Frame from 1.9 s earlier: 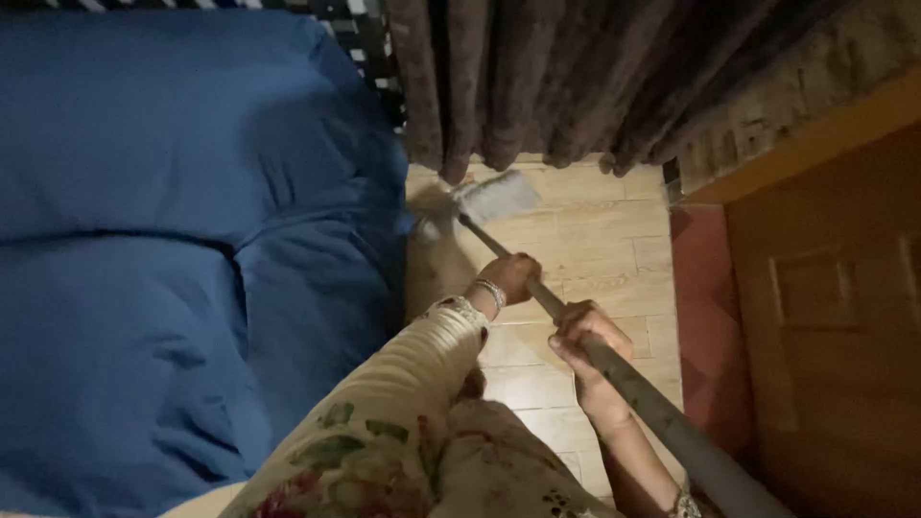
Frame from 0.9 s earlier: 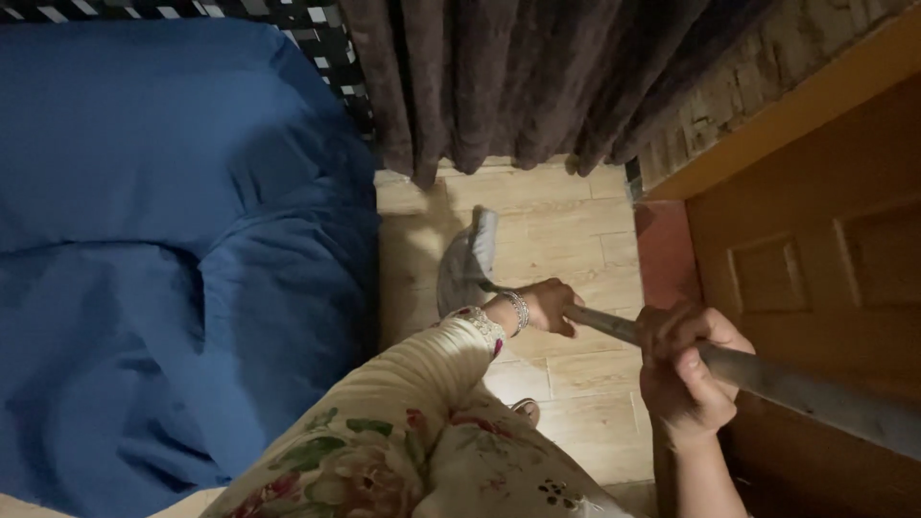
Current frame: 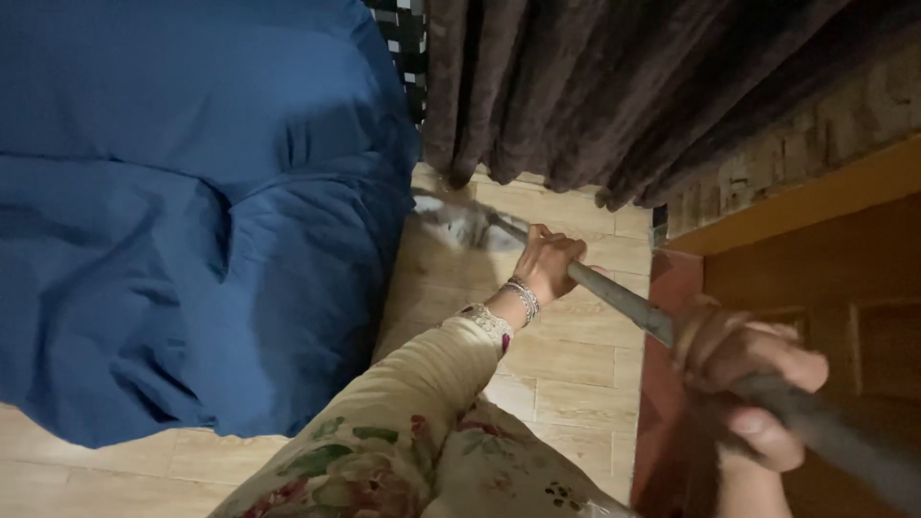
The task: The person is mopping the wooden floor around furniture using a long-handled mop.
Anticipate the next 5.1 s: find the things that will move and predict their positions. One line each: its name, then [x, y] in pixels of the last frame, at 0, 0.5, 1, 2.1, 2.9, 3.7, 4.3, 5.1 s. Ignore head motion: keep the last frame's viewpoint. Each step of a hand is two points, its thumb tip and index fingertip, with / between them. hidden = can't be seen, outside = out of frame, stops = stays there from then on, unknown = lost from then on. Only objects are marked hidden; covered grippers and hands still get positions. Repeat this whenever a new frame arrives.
long-handled mop with grey cloth: [593, 282] [605, 317] [593, 329] [656, 278] [601, 342] [670, 387] [741, 500] [706, 467]
left hand: [602, 270]/[574, 265] [581, 304]/[595, 306] [570, 321]/[568, 312] [629, 243]/[626, 250] [583, 330]/[594, 306] [643, 354]/[648, 350] [694, 463]/[712, 476] [676, 429]/[686, 413]
right hand: [745, 423]/[709, 393] [700, 379]/[712, 353] [618, 340]/[613, 348] [685, 354]/[703, 358] [607, 399]/[613, 390] [735, 465]/[742, 444] outside outside

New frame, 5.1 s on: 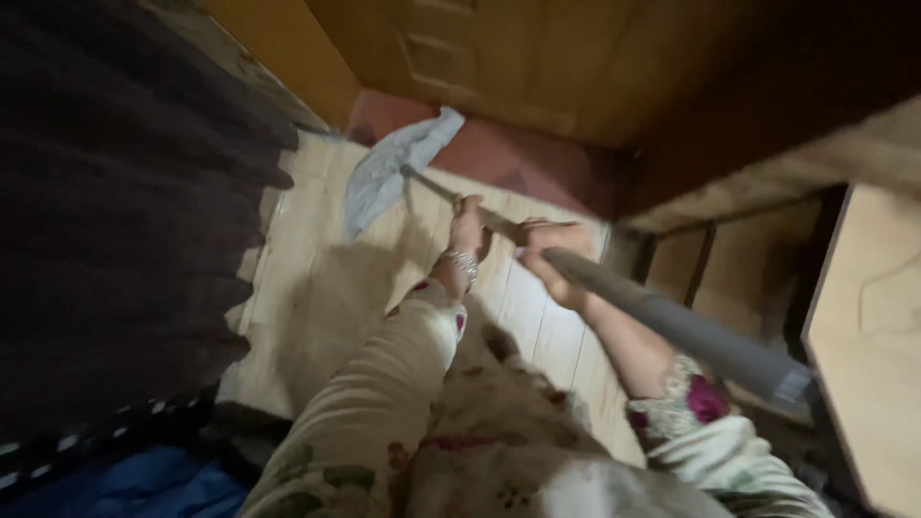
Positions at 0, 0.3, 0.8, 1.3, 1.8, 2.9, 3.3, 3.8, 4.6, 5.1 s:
long-handled mop with grey cloth: [499, 224] [552, 259] [617, 312] [610, 374] [615, 458] outside outside outside outside outside
left hand: [489, 208]/[478, 189] [535, 255]/[535, 226] [604, 297]/[606, 276] [595, 325]/[607, 311] [592, 396]/[599, 383] outside outside outside outside outside/[471, 505]
right hand: [520, 258]/[538, 266] [585, 304]/[604, 322] [674, 378]/[667, 398] [632, 466]/[636, 486] outside outside outside outside outside outside

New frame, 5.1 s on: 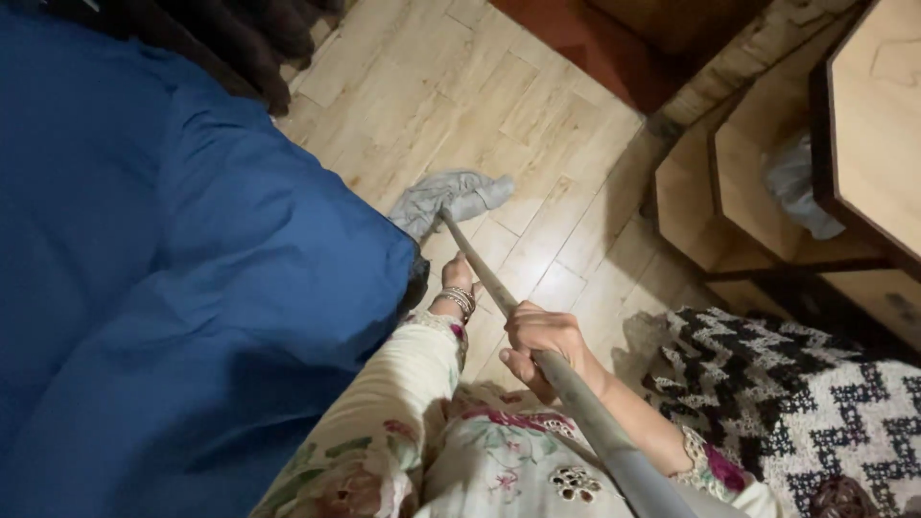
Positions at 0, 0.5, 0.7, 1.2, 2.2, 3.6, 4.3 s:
long-handled mop with grey cloth: [497, 291] [524, 247] [539, 226] [554, 224] [723, 388] [682, 456] [517, 513]
left hand: [459, 250]/[467, 254] [520, 223]/[518, 223] [531, 215]/[528, 219] [535, 242]/[531, 208] [666, 365]/[677, 338] [645, 405]/[659, 394] [517, 448]/[513, 438]
right hand: [504, 349]/[533, 358] [542, 287]/[564, 317] [591, 249]/[598, 284] [622, 246]/[634, 277] outside outside outside

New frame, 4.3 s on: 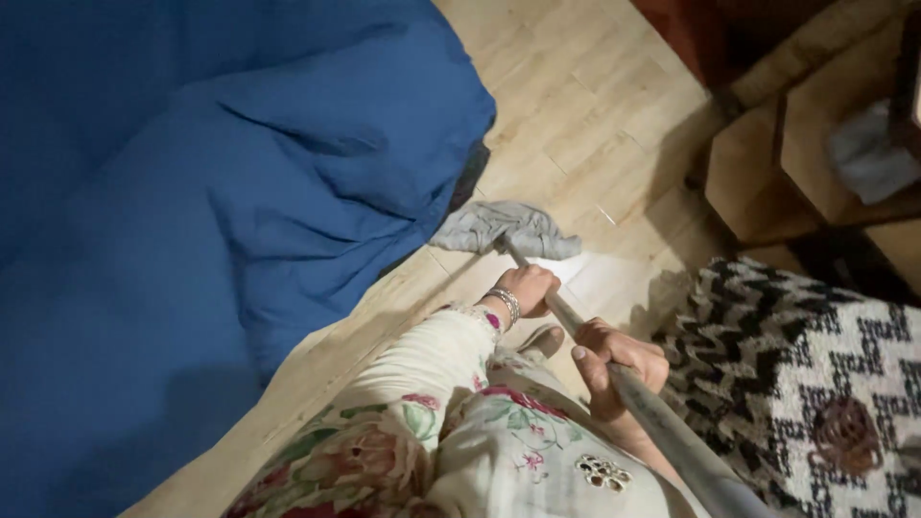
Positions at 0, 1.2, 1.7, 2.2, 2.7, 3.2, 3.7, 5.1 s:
long-handled mop with grey cloth: [563, 311] [653, 397] [755, 463] [736, 456] [649, 446] [445, 447] [419, 454] outside
left hand: [553, 301]/[550, 294] [611, 363]/[623, 346] [704, 424]/[715, 415] [693, 427]/[701, 411] [625, 413]/[632, 399] [448, 395]/[451, 398] [421, 417]/[425, 406] [692, 501]/[691, 479]
right hand: [580, 343]/[598, 369] [699, 463]/[712, 484] outside outside outside outside outside outside

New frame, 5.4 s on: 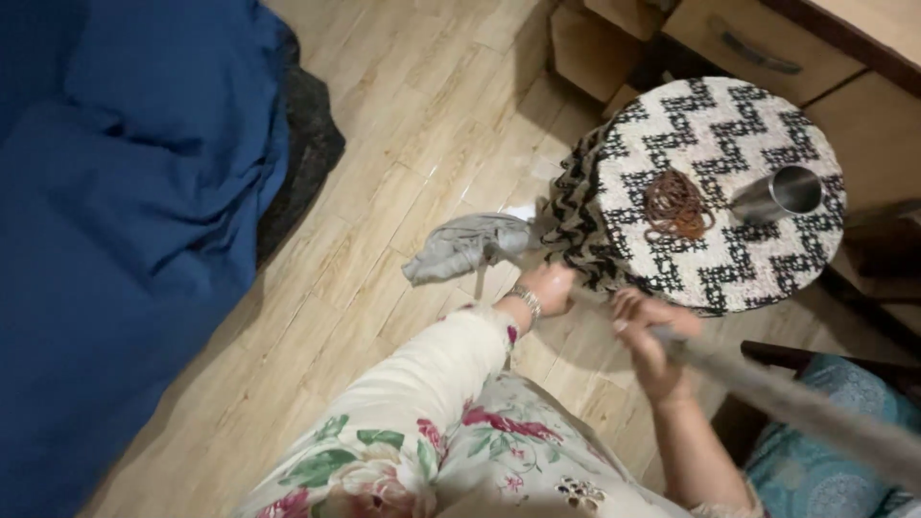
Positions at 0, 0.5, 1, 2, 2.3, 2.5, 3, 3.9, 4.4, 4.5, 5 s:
long-handled mop with grey cloth: [587, 296] [552, 328] [493, 366] [586, 440] [665, 478] [668, 478] [694, 480] [854, 478] outside outside outside
left hand: [567, 298]/[564, 286] [538, 310]/[541, 299] [491, 352]/[497, 343] [557, 404]/[564, 394] [626, 440]/[626, 432] [626, 445]/[628, 437] [655, 444]/[646, 437] [780, 454]/[765, 447] outside outside outside
right hand: [618, 318]/[629, 336] [559, 358]/[581, 379] [470, 417]/[495, 437] [612, 512]/outside outside outside outside outside outside outside outside

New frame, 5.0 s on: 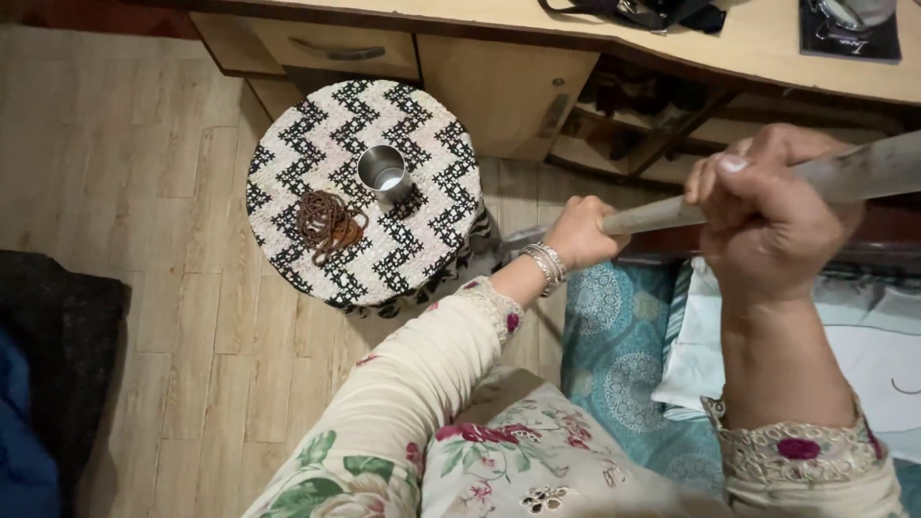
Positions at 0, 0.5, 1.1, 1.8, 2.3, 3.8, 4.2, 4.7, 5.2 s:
long-handled mop with grey cloth: [636, 220] [672, 219] [563, 224] [542, 190] [542, 193] [590, 225] [649, 216] [713, 197] [721, 204]
small round table with black-and-white zigzag cloth: [364, 194] [364, 194] [364, 194] [353, 185] [348, 169] [361, 169] [381, 169] [406, 164] [406, 164]
left hand: [625, 235]/[619, 232] [660, 226]/[655, 222] [514, 309]/[526, 286] [480, 267]/[483, 260] [470, 268]/[476, 258] [476, 260]/[482, 246] [470, 257]/[479, 239] [584, 275]/[575, 263] [686, 236]/[692, 211]
right hand: [740, 156]/[765, 203] [816, 201]/[817, 247] [624, 219]/[629, 254] [560, 191]/[565, 195] [561, 198]/[561, 199] [618, 220]/[626, 234] [694, 206]/[705, 220] [776, 189]/[785, 186] [840, 159]/[832, 194]

